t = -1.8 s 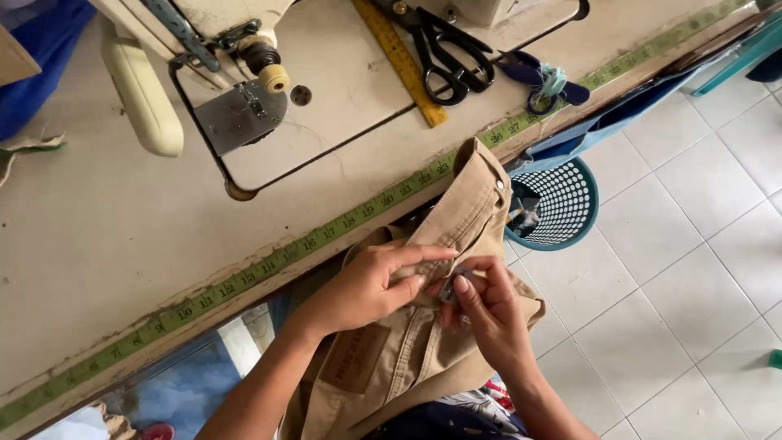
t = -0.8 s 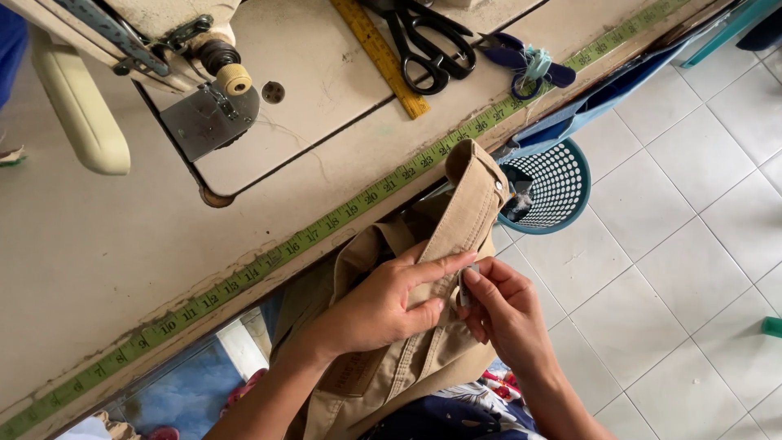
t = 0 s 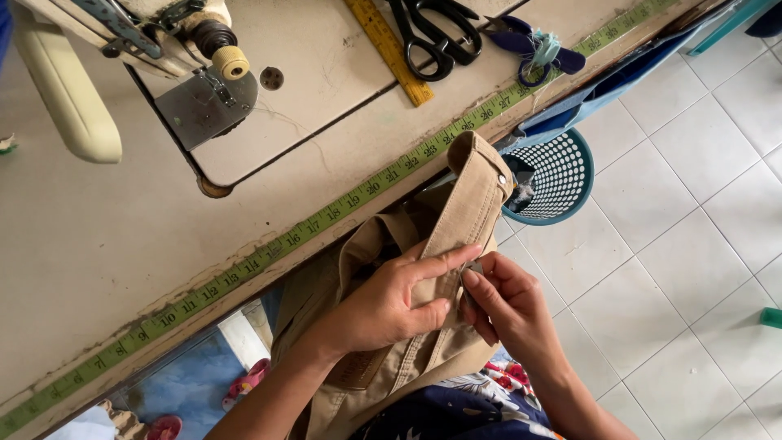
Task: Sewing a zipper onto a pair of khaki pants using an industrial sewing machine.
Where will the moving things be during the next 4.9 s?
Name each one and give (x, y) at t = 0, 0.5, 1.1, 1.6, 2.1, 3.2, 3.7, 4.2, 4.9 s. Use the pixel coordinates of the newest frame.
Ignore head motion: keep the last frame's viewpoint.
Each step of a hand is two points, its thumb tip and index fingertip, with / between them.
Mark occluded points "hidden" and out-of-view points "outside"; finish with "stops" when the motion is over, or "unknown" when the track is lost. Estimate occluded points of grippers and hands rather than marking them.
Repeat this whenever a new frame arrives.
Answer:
khaki pants with leather patch: (418, 312) (418, 312) (416, 310) (415, 309) (417, 312) (412, 315) (415, 312) (415, 310) (390, 296)
small metal razor blade: (472, 271) (472, 272) (472, 270) (475, 271) (472, 282) (455, 300) (457, 294) (458, 296) (421, 227)
left hand: (447, 306)/(479, 245) (450, 307)/(482, 244) (448, 308)/(480, 245) (447, 306)/(482, 245) (450, 308)/(484, 245) (438, 320)/(462, 280) (437, 328)/(467, 266) (436, 330)/(468, 269) (360, 250)/(392, 209)
right hand: (468, 275)/(471, 295) (469, 278)/(473, 294) (470, 275)/(469, 294) (474, 275)/(471, 291) (465, 287)/(471, 307) (452, 302)/(454, 316) (451, 299)/(452, 313) (454, 306)/(455, 317) (419, 231)/(409, 225)

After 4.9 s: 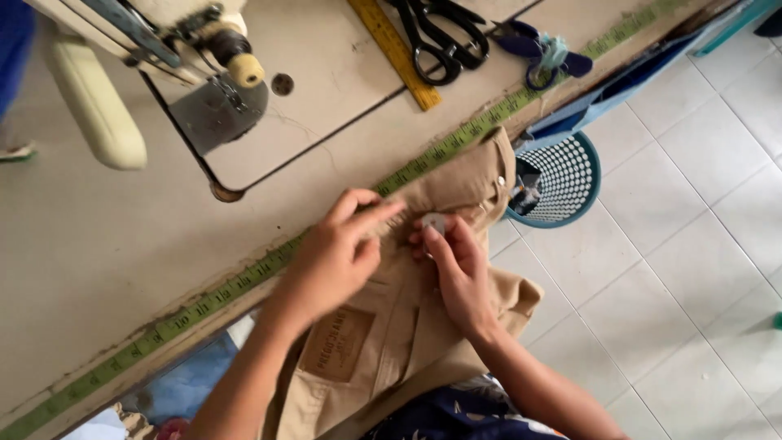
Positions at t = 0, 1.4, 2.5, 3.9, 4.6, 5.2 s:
khaki pants with leather patch: (403, 293) (397, 304) (396, 306) (432, 307) stops
small metal razor blade: (433, 225) (410, 255) (409, 270) (466, 301) (468, 305) (468, 310)
left hand: (373, 248)/(405, 207) (402, 244)/(386, 253) (388, 269)/(399, 218) (451, 326)/(482, 257) (453, 333)/(484, 266) (452, 337)/(483, 266)
right hand: (431, 229)/(421, 223) (404, 261)/(410, 277) (403, 274)/(408, 288) (464, 311)/(468, 327) (467, 312)/(473, 332) (464, 320)/(475, 337)

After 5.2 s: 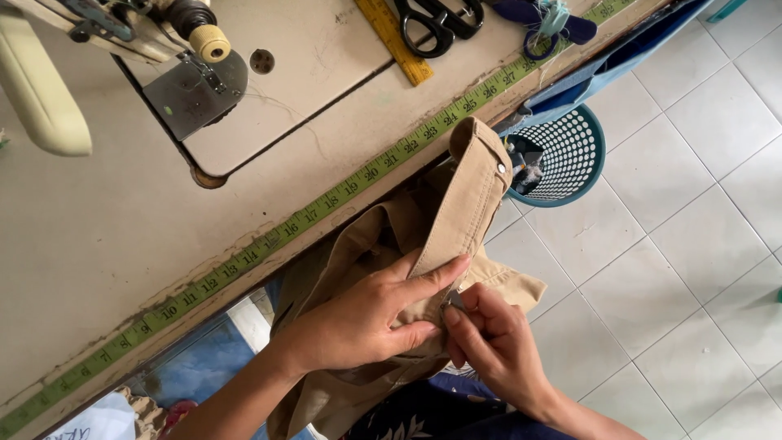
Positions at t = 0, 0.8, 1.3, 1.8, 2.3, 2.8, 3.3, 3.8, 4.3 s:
small metal razor blade: (453, 302) (451, 297) (443, 310) (432, 330) (468, 257) (468, 258) (458, 264) (456, 274) (445, 296)
left hand: (435, 331)/(466, 257) (435, 332)/(464, 262) (438, 338)/(464, 260) (427, 315)/(461, 255) (432, 287)/(455, 236) (438, 303)/(464, 245) (432, 291)/(460, 246) (440, 302)/(466, 236) (440, 309)/(464, 236)
right hand: (448, 313)/(461, 330) (450, 306)/(456, 324) (441, 324)/(453, 338) (431, 343)/(447, 359) (470, 261)/(466, 285) (468, 262)/(463, 284) (459, 269)/(463, 293) (454, 285)/(461, 303) (445, 299)/(452, 313)

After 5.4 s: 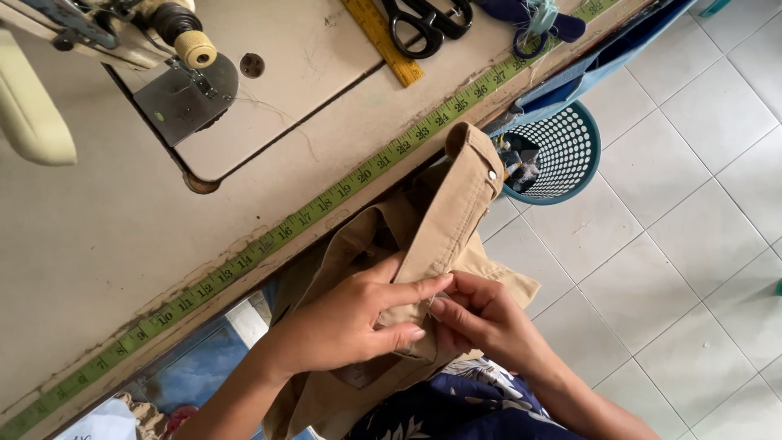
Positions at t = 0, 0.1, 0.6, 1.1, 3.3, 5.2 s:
khaki pants with leather patch: (403, 306) (402, 309) (404, 310) (404, 306) (325, 353) (221, 255)
small metal razor blade: (437, 299) (439, 298) (444, 303) (445, 291) (394, 125) (243, 117)
left hand: (421, 332)/(452, 275) (419, 338)/(449, 274) (422, 343)/(452, 261) (421, 328)/(452, 253) unknown
right hand: (433, 304)/(432, 311) (435, 303)/(427, 305) (438, 309)/(439, 322) (440, 295)/(447, 309) (403, 133)/(402, 128) (244, 131)/(251, 129)

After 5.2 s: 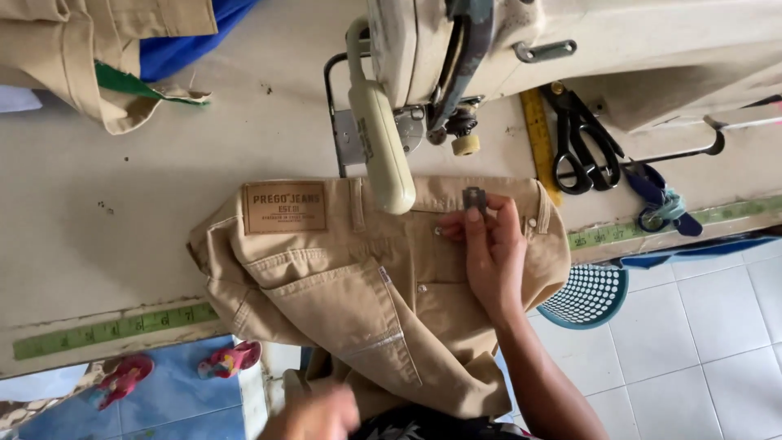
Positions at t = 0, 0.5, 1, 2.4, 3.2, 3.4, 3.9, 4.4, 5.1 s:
khaki pants with leather patch: (397, 291) (404, 321) (405, 308) (404, 295) (401, 296) (397, 300) stops
small metal razor blade: (474, 199) (500, 187) (487, 192) (470, 209) (440, 215) (429, 217) stops
left hand: (341, 422)/(337, 417) (280, 391)/(264, 370) (408, 267)/(418, 252) (409, 217)/(404, 209) (409, 222)/(404, 206) (395, 216)/(399, 211) (399, 211)/(394, 216) stops
right hand: (473, 211)/(471, 208) (498, 201)/(494, 198) (482, 202)/(480, 204) (469, 207)/(458, 214) (442, 217)/(436, 223) (430, 225)/(434, 227) (428, 221)/(427, 228) (426, 224)/(429, 233) (422, 224)/(431, 231)

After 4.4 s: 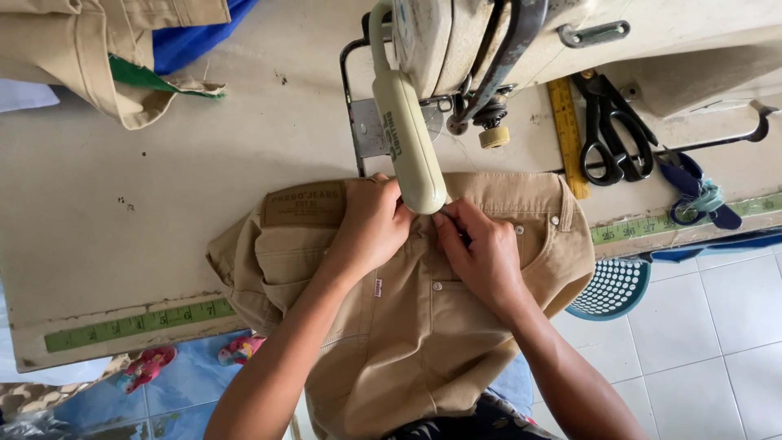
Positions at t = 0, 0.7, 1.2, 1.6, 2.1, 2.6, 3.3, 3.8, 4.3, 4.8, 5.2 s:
khaki pants with leather patch: (409, 298) (410, 296) (410, 299) (411, 299) (411, 302) (415, 303) (417, 301) (415, 301) (416, 303) (420, 305) (424, 311)
small metal razor blade: (441, 213) (442, 209) (443, 204) (443, 204) (442, 210) (443, 209) (449, 209) (444, 212) (443, 217) (471, 190) (463, 195)
left hand: (413, 202)/(407, 208) (413, 199)/(405, 209) (405, 202)/(404, 204) (405, 203)/(408, 199) (405, 203)/(410, 196) (437, 213)/(427, 197) (440, 206)/(441, 191) (438, 207)/(438, 193) (437, 204)/(438, 195) (439, 203)/(445, 193) (441, 206)/(448, 195)
right hand: (442, 218)/(445, 227) (438, 218)/(448, 225) (436, 215)/(438, 228) (437, 216)/(443, 233) (436, 220)/(441, 235) (441, 223)/(444, 233) (449, 220)/(451, 240) (443, 227)/(453, 239) (443, 232)/(452, 241) (479, 190)/(471, 198) (461, 201)/(456, 214)

